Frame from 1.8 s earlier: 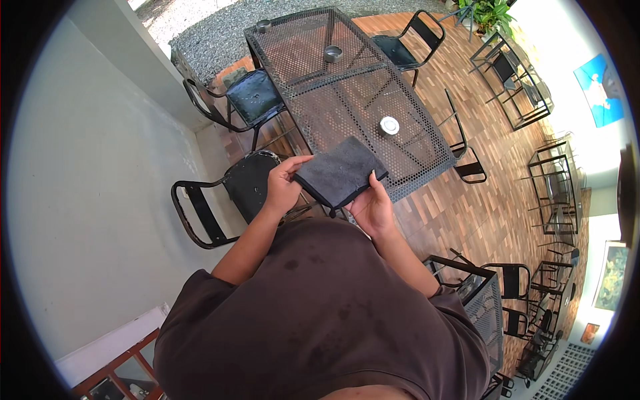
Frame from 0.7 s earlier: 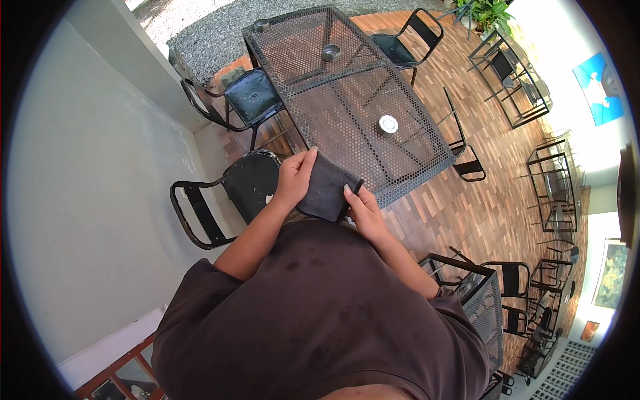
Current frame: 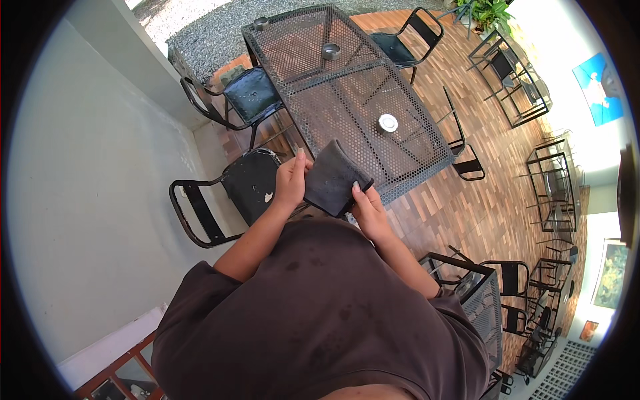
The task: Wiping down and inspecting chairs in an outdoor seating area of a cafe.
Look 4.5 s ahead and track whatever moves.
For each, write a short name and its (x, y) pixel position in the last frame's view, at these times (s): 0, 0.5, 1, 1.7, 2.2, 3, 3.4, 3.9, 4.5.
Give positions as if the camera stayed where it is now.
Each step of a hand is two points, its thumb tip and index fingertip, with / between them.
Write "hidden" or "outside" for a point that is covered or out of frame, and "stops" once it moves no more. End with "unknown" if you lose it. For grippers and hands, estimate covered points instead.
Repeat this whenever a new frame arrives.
dark grey cleaning cloth: (335, 180) (328, 185) (337, 181) (331, 191) (335, 196) (398, 207) (382, 225) (372, 234) (312, 231)
left hand: (300, 151)/(307, 174) (290, 151)/(294, 176) (305, 156)/(306, 180) (316, 133)/(316, 158) (328, 133)/(318, 160) (400, 178)/(389, 195) (373, 213)/(373, 226) (372, 233)/(376, 226) (284, 235)/(284, 230)
right hand: (356, 182)/(343, 172) (345, 193)/(332, 182) (358, 187)/(344, 172) (351, 188)/(335, 180) (354, 191)/(339, 187) (435, 204)/(417, 195) (418, 210)/(398, 207) (410, 203)/(373, 213) (325, 207)/(296, 213)

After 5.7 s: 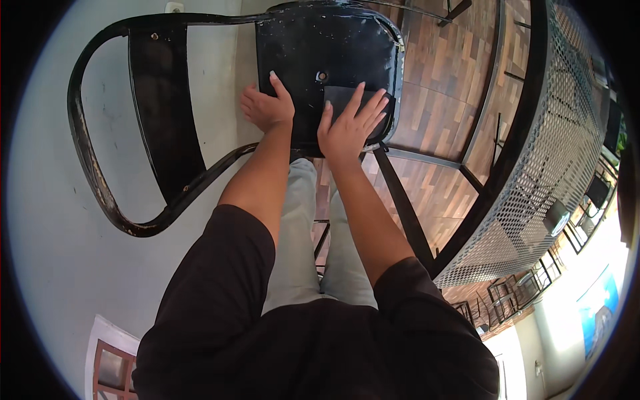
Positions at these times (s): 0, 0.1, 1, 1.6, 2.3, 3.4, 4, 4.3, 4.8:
dark grey cleaning cloth: (357, 111) (362, 112) (365, 77) (398, 101) (327, 65) (370, 34) (284, 73) (309, 32) (299, 14)
left hand: (273, 74)/(250, 85) (279, 76)/(259, 88) (274, 81)/(263, 98) (278, 79)/(265, 94) (281, 78)/(268, 92) (399, 44)/(392, 14) (301, 70)/(264, 52) (344, 31)/outside (332, 15)/outside
right hand: (327, 104)/(361, 83) (336, 87)/(381, 78) (320, 57)/(360, 28) (371, 74)/(421, 62) (377, 98)/(413, 105) (381, 99)/(408, 124) stops

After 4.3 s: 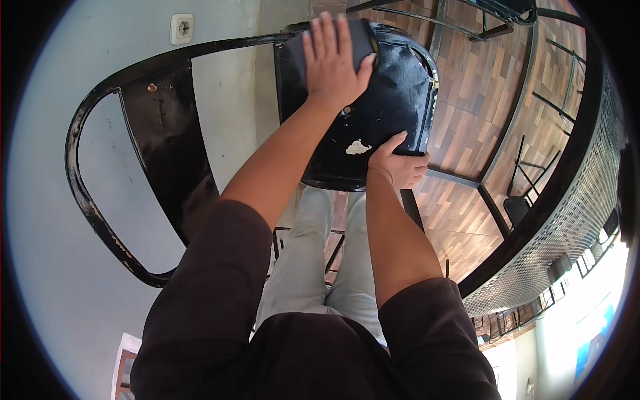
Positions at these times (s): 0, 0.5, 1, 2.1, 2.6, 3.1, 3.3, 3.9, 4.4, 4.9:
dark grey cleaning cloth: (331, 52) (320, 32) (404, 54) (366, 47) (322, 135) (297, 93) (297, 116) (343, 77) (343, 77) (337, 64)
left hand: (371, 56)/(341, 17) (358, 38)/outside (441, 71)/(431, 27) (401, 56)/(386, 12) (354, 139)/(329, 105) (330, 90)/(289, 65) (319, 116)/(279, 94) (303, 112)/(260, 105) (312, 119)/(287, 129) (320, 125)/(286, 130)
right hand: (402, 133)/(429, 155) (404, 131)/(430, 154) (402, 132)/(428, 155) (402, 130)/(428, 153) (405, 130)/(428, 154) (406, 132)/(429, 155) (404, 130)/(428, 154) (407, 129)/(430, 154) (397, 134)/(437, 145) (294, 64)/(327, 15)

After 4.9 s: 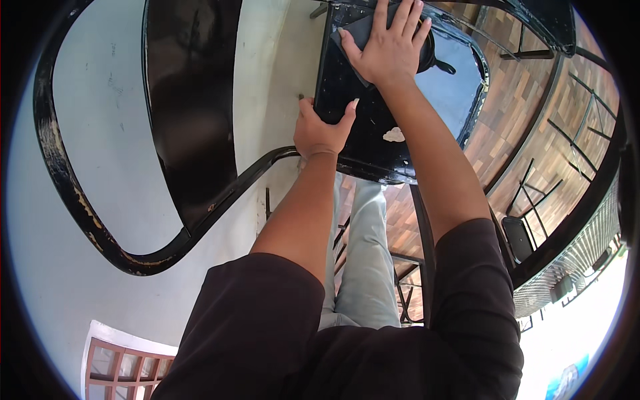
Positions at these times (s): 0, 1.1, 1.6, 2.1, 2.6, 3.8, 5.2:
dark grey cleaning cloth: (386, 45) (375, 54) (403, 71) (413, 110) (443, 88) (424, 155) (377, 172)
left hand: (353, 105)/(313, 104) (353, 113)/(313, 106) (352, 109)/(315, 106) (333, 99)/(312, 106) (335, 97)/(312, 104) (333, 95)/(309, 104) (329, 95)/(311, 104)
right hand: (344, 32)/outside (326, 50)/(379, 0) (357, 63)/(409, 19) (375, 86)/(423, 60) (415, 53)/(466, 45) (408, 130)/(460, 129) (353, 147)/(398, 124)

